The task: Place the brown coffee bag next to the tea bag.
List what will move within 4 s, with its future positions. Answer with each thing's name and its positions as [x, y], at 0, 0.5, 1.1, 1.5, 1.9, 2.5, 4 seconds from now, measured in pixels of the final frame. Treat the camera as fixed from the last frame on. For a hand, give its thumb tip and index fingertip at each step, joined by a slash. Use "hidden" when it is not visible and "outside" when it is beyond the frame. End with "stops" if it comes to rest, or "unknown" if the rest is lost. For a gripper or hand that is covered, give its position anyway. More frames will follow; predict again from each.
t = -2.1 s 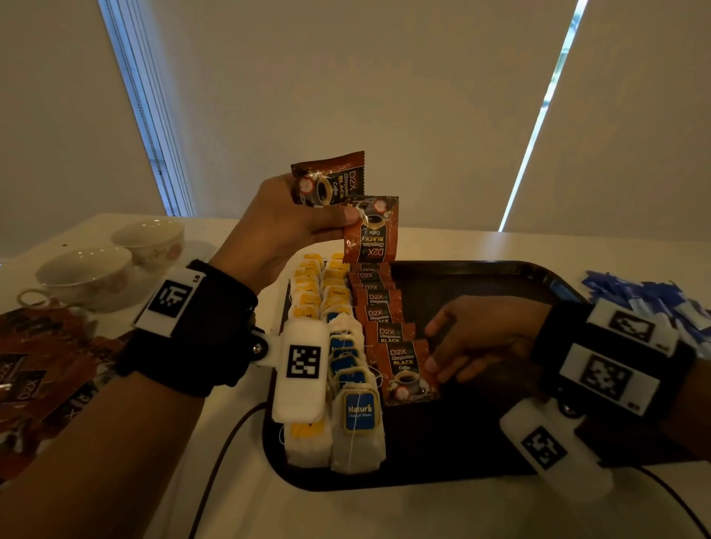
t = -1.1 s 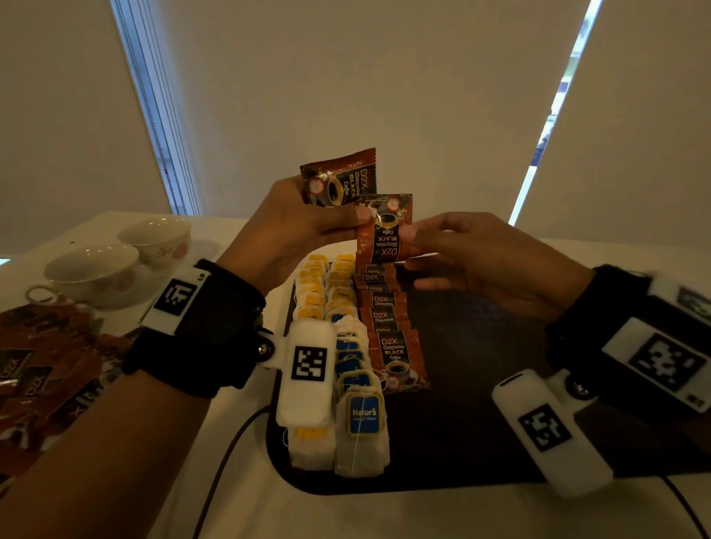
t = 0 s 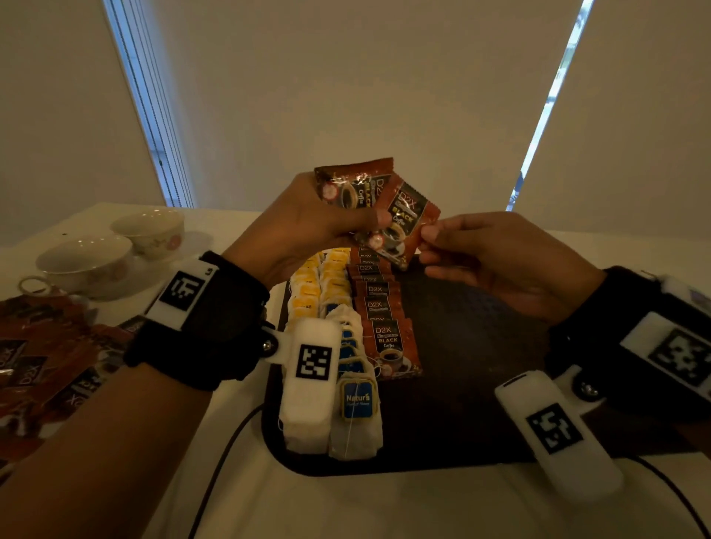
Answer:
brown coffee sachet: [399, 220] [414, 367] [394, 363] [393, 346] stops
brown coffee sachet: hidden [378, 234] [379, 241] [388, 228] [400, 229] [371, 223] [404, 382]
brown coffee sachet: [353, 184] [340, 182] [349, 192] [364, 187] [346, 169] [346, 182] [379, 220]
left hand: [391, 216]/[391, 190] [377, 190]/[371, 182] [362, 188]/[373, 197] [375, 200]/[391, 196] [361, 178]/[370, 168] [359, 190]/[368, 186] [374, 231]/[364, 221]
right hand: [424, 234]/[417, 237] [437, 346]/[432, 347] [411, 348]/[414, 346] [426, 218]/[398, 233] [421, 228]/[417, 230] [418, 233]/[409, 237] [407, 354]/[408, 322]

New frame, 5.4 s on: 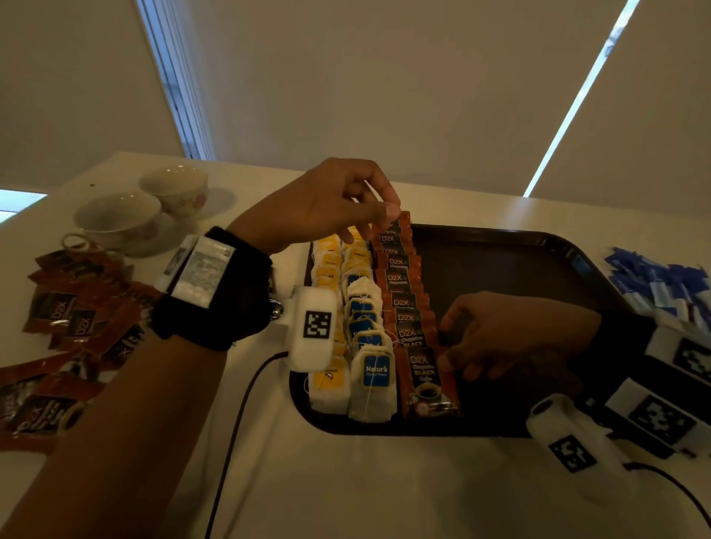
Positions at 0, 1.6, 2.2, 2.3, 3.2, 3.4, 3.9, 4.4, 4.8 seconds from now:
bunch of brown coffee sachets: [94, 311] [148, 318] [196, 213] [272, 214] [435, 160] [436, 159] [411, 164] [400, 170] [398, 173]
left hand: [398, 207]/[397, 202] [168, 319]/[146, 286] [190, 212]/[204, 187] [257, 211]/[273, 186] [405, 203]/[387, 183] [406, 184]/[400, 174] [393, 182]/[407, 143] [409, 178]/[411, 149] [396, 195]/[404, 156]
right hand: [435, 362]/[436, 341] [485, 314]/[473, 302] [468, 248]/[428, 246] [423, 215]/[391, 201] [439, 147]/[412, 157] [438, 152]/[420, 151] [408, 168]/[391, 205] [403, 189]/[414, 172] [406, 184]/[417, 174]

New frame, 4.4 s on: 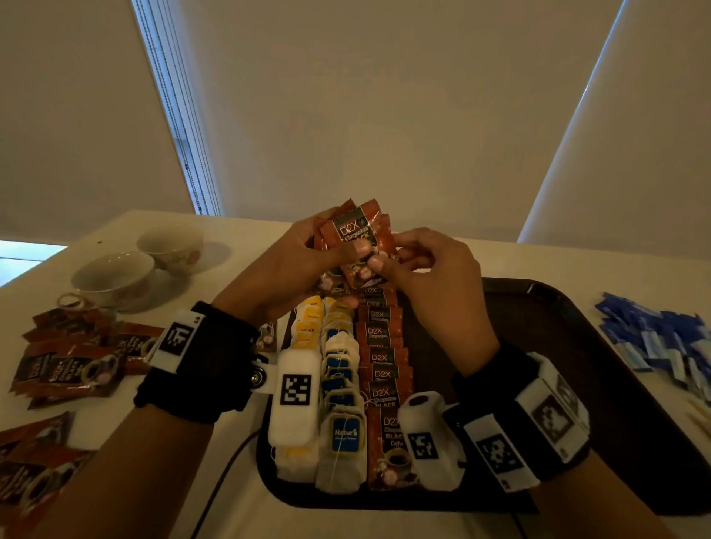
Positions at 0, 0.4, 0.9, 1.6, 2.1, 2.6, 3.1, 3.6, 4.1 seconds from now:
bunch of brown coffee sachets: [355, 242] [354, 245] [368, 247] [368, 247] [382, 240] [381, 231] [395, 236] [362, 241] [372, 265]
left hand: [372, 244]/[378, 216] [363, 258]/[370, 222] [380, 237]/[391, 230] [378, 243]/[395, 230] [360, 242]/[395, 216] [368, 231]/[372, 184] [380, 245]/[399, 218] [375, 229]/[393, 232] [393, 269]/[410, 253]
right hand: [370, 252]/[382, 236] [372, 248]/[383, 238] [335, 279]/[364, 239] [348, 268]/[370, 236] [400, 231]/[392, 221] [403, 237]/[399, 230] [410, 230]/[411, 215] [376, 238]/[378, 220] [346, 316]/[366, 203]

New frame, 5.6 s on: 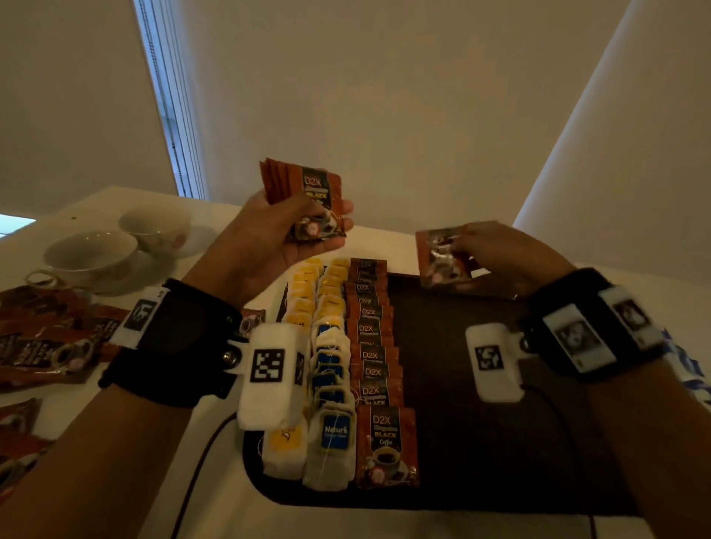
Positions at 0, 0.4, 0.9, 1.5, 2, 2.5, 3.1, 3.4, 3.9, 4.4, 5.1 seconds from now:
bunch of brown coffee sachets: [306, 201] [293, 192] [300, 201] [318, 222] [309, 222] [308, 218] [315, 224] [327, 234] [319, 228] [323, 227] [329, 234]
brown coffee sachet: [443, 257] [411, 276] [407, 276] [410, 265] stops
brown coffee sachet: hidden hidden hidden [362, 238] [422, 260] [410, 286] [404, 271] stops
brown coffee sachet: hidden hidden hidden hidden hidden hidden [353, 235] [375, 247] [430, 288] [411, 290] [413, 284]
left hand: [321, 203]/[337, 185] [310, 194]/[325, 172] [317, 205]/[329, 182] [360, 244]/[357, 224] [323, 212]/[344, 221] [320, 211]/[339, 210] [346, 231]/[346, 219] [367, 248]/[366, 231] [335, 232]/[350, 222] [340, 235]/[349, 214] [372, 250]/[371, 231]
right hand: [445, 250]/[437, 247] [418, 272]/[425, 271] [416, 276]/[423, 274] [378, 233]/[373, 245] [432, 267]/[441, 261] [419, 289]/[427, 286] [418, 264]/[429, 267] [380, 252]/[379, 258] [439, 284]/[443, 290] [424, 295]/[430, 296] [379, 253]/[382, 257]

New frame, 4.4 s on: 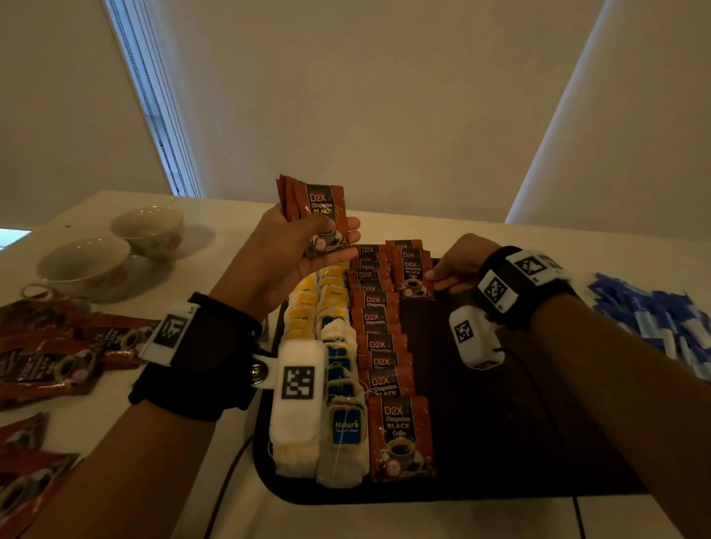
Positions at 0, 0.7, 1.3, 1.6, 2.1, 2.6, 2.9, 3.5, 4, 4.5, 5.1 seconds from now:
brown coffee sachet: hidden [366, 232] [424, 290] [416, 288] [413, 287] [411, 279] stops
brown coffee sachet: hidden hidden hidden hidden hidden [359, 227] [387, 224] [422, 305] stops
brown coffee sachet: hidden hidden hidden hidden hidden hidden hidden hidden hidden [340, 223] [419, 269]
left hand: [334, 222]/[342, 199] [368, 235]/[367, 216] [320, 200]/[344, 198] [320, 201]/[344, 201] [324, 214]/[346, 205] [357, 229]/[355, 214] [351, 213]/[358, 213] [325, 208]/[348, 207] [331, 212]/[346, 207] [349, 222]/[350, 216] [325, 185]/[339, 202]
right hand: [429, 278]/[435, 278] [376, 238]/[380, 242] [442, 287]/[446, 284] [427, 288]/[434, 288] [424, 289]/[433, 288] [379, 229]/[383, 238] [403, 232]/[403, 232] [439, 300]/[442, 298] [435, 298]/[438, 296] [407, 228]/[413, 240] [438, 275]/[441, 272]

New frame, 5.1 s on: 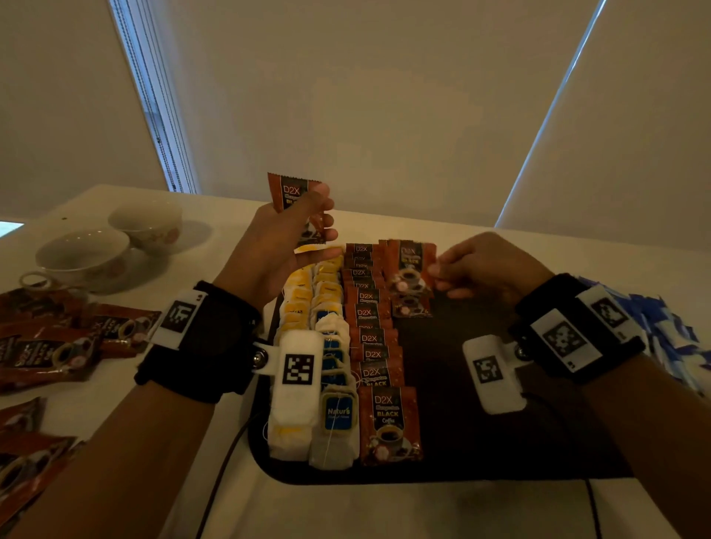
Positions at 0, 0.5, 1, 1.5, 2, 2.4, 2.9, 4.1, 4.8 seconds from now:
brown coffee sachet: [411, 267] [413, 309] [409, 305] [406, 293] stops
brown coffee sachet: [298, 208] [300, 208] [302, 211] [342, 227] [422, 298] [419, 317] [413, 315] [409, 309] [409, 309]
left hand: [323, 184]/[337, 201] [327, 186]/[338, 200] [319, 198]/[341, 204] [347, 228]/[348, 210] [326, 192]/[327, 187] [330, 196]/[331, 192] [330, 198]/[329, 193] unknown
right hand: [429, 273]/[431, 271] [430, 307]/[432, 305] [420, 302]/[428, 302] [356, 228]/[356, 239] [437, 298]/[441, 294] [435, 317]/[438, 314] [427, 315]/[430, 310] unknown

